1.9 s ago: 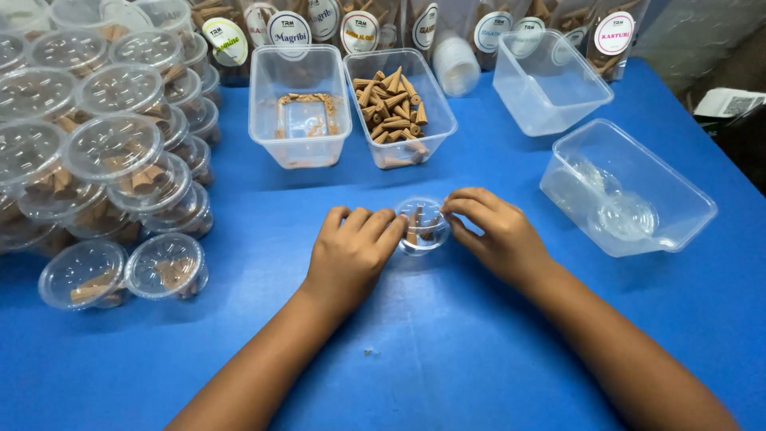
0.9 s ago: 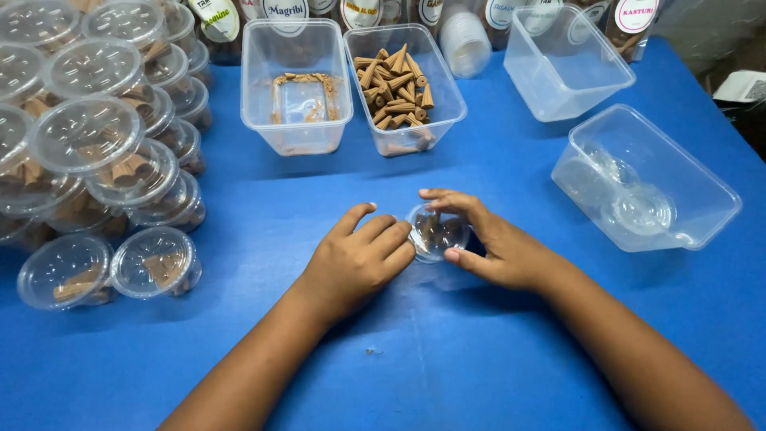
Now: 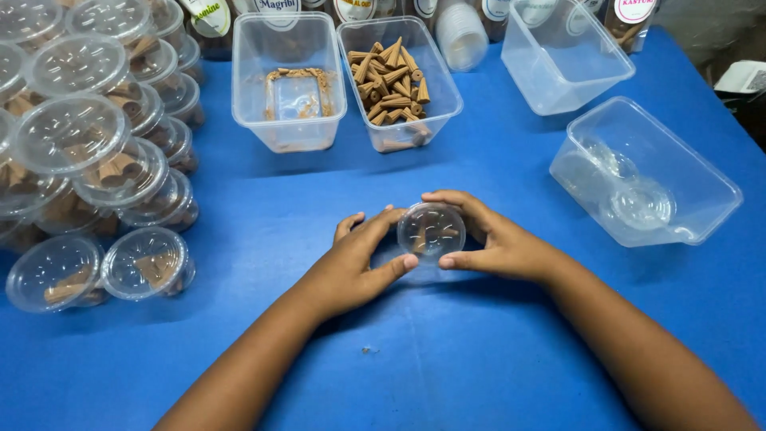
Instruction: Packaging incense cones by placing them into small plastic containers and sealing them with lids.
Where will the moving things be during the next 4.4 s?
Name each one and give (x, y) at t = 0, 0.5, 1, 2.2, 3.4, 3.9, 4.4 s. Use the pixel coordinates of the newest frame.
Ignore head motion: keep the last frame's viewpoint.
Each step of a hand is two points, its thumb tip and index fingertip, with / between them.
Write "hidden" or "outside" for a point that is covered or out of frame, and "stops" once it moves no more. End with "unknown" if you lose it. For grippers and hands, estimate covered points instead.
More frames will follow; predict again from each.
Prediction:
left hand: (407, 265)/(405, 219) (423, 272)/(425, 206) (428, 280)/(430, 209) (426, 279)/(432, 211) (423, 281)/(428, 213) (420, 279)/(422, 210) (419, 277)/(418, 205)
right hand: (446, 266)/(431, 196) (448, 201)/(432, 174) (412, 254)/(425, 180) (420, 243)/(422, 194) (434, 223)/(434, 197) (424, 265)/(422, 192) (459, 227)/(440, 190)

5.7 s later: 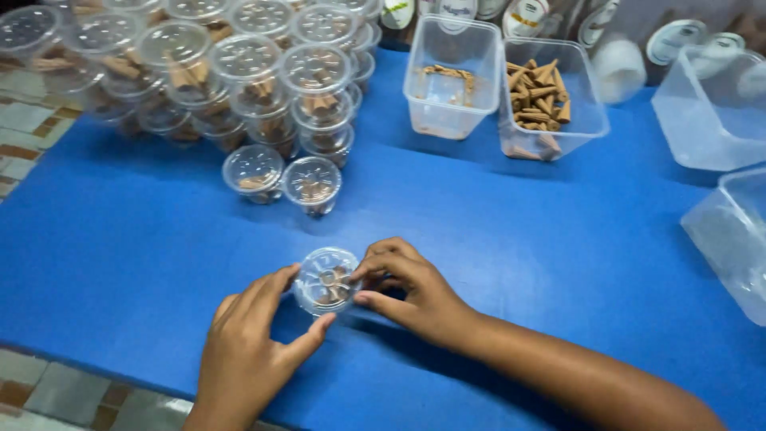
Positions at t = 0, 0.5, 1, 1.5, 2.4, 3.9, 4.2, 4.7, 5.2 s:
lidded clear cup of incense cones: (327, 283) (180, 192) (213, 162) (199, 166) stops
small clear plastic cup: hidden hidden hidden hidden hidden (617, 163) (507, 236) (505, 229) (505, 227)
left hand: (326, 324)/(295, 272) (181, 222)/(135, 192) (200, 189)/(170, 149) (155, 199)/(139, 167) (500, 272)/(512, 230) (497, 263)/(506, 220) (499, 269)/(492, 192) (497, 268)/(492, 203) (494, 266)/(491, 198)
right hand: (361, 304)/(352, 279) (194, 229)/(179, 209) (208, 243)/(196, 185) (248, 332)/(216, 292) (626, 145)/(625, 138) (645, 169)/(654, 142) (532, 224)/(515, 218) (586, 102)/(580, 95) (564, 114)/(561, 107)

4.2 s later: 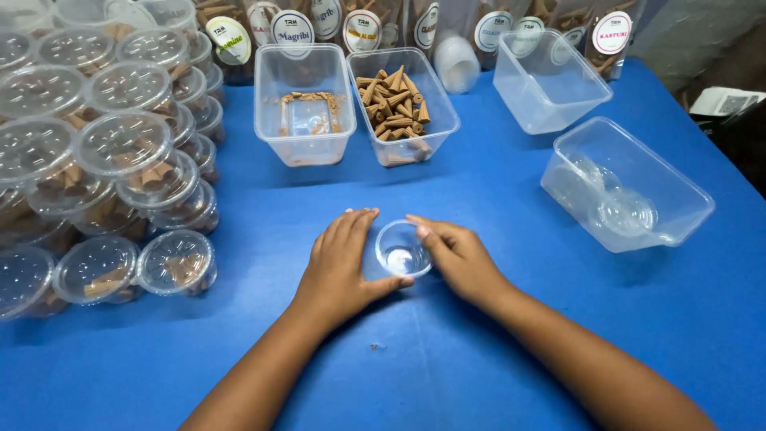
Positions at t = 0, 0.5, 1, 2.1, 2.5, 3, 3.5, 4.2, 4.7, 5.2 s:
brown incense cone: hidden hidden hidden hidden (398, 235) (398, 256) stops
brown incense cone: hidden hidden hidden hidden hidden hidden hidden (392, 107) (396, 239) (392, 245)
left hand: (406, 285)/(376, 212) (404, 284)/(380, 221) (400, 284)/(379, 218) (398, 286)/(380, 224) (398, 279)/(381, 235) (399, 278)/(378, 240) (399, 286)/(379, 225) (403, 286)/(380, 227) (396, 277)/(381, 239) (395, 278)/(379, 238)
right hand: (421, 233)/(406, 230) (432, 106)/(425, 100) (422, 115)/(418, 109) (412, 86)/(411, 80) (407, 241)/(392, 224) (398, 211)/(394, 207) (403, 131)/(392, 127) (388, 107)/(381, 99) (396, 246)/(379, 232) (396, 212)/(390, 204)

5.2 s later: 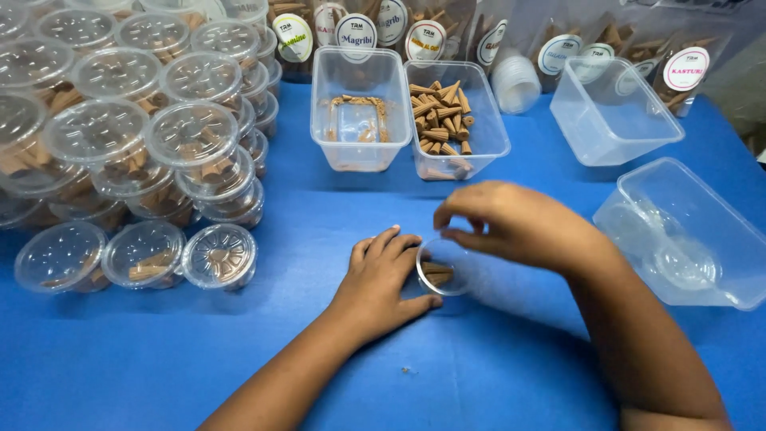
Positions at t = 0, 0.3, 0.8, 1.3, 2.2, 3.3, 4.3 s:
brown incense cone: hidden hidden hidden (464, 223) (446, 269) stops
brown incense cone: hidden hidden hidden hidden hidden (480, 123) (437, 271)
right hand: (451, 239)/(446, 229) (446, 132)/(439, 127) (451, 142)/(447, 134) (479, 243)/(477, 221) (454, 137)/(448, 130) (510, 130)/(500, 115) (462, 288)/(454, 211)

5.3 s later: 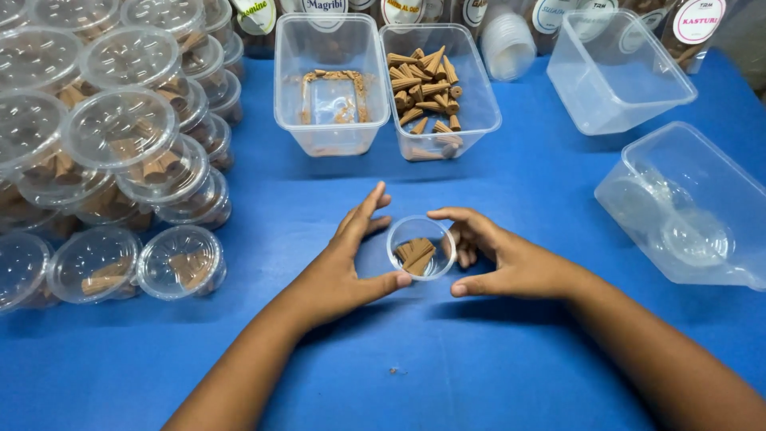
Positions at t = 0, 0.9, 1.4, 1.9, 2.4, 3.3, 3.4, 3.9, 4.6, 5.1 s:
small clear plastic cup: (420, 248) (447, 242) (432, 264) (426, 252) (423, 255) (417, 252) (416, 252) (419, 252) (418, 254) (431, 251)
round clear plastic lid: hidden hidden hidden hidden hidden (691, 225) (695, 219) (720, 210) (761, 177) (522, 318)
left hand: (404, 283)/(382, 186) (410, 286)/(385, 195) (410, 297)/(422, 235) (404, 293)/(402, 215) (420, 298)/(411, 226) (419, 294)/(402, 230) (418, 294)/(403, 230) (418, 294)/(406, 229) (418, 296)/(406, 234) (465, 325)/(447, 259)
right hand: (455, 295)/(436, 217) (465, 242)/(447, 198) (450, 302)/(436, 231) (446, 290)/(445, 212) (451, 287)/(441, 222) (711, 206)/(716, 197) (719, 198)/(725, 193) (699, 192)/(722, 170) outside (517, 294)/(508, 285)

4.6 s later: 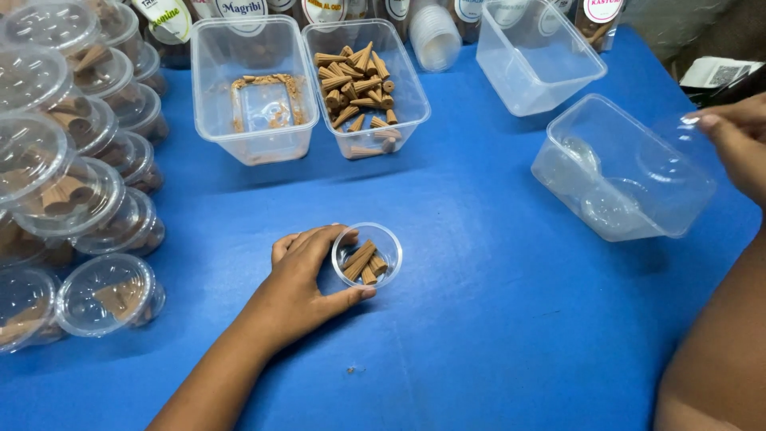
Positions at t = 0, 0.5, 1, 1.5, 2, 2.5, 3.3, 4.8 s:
round clear plastic lid: (673, 148) (466, 308) (420, 303) (401, 307) (408, 316) (393, 322) (390, 301) (373, 248)
left hand: (371, 298)/(354, 237) (408, 324)/(385, 259) (376, 291)/(369, 294) (391, 290)/(380, 274) (398, 291)/(391, 289) (381, 285)/(375, 288) (367, 271)/(360, 276) (339, 271)/(356, 255)
right hand: (700, 115)/(689, 113) (457, 285)/(448, 278) (428, 271)/(435, 275) (421, 276)/(425, 289) (420, 294)/(405, 290) (413, 294)/(424, 301) (414, 279)/(424, 287) (409, 264)/(401, 246)

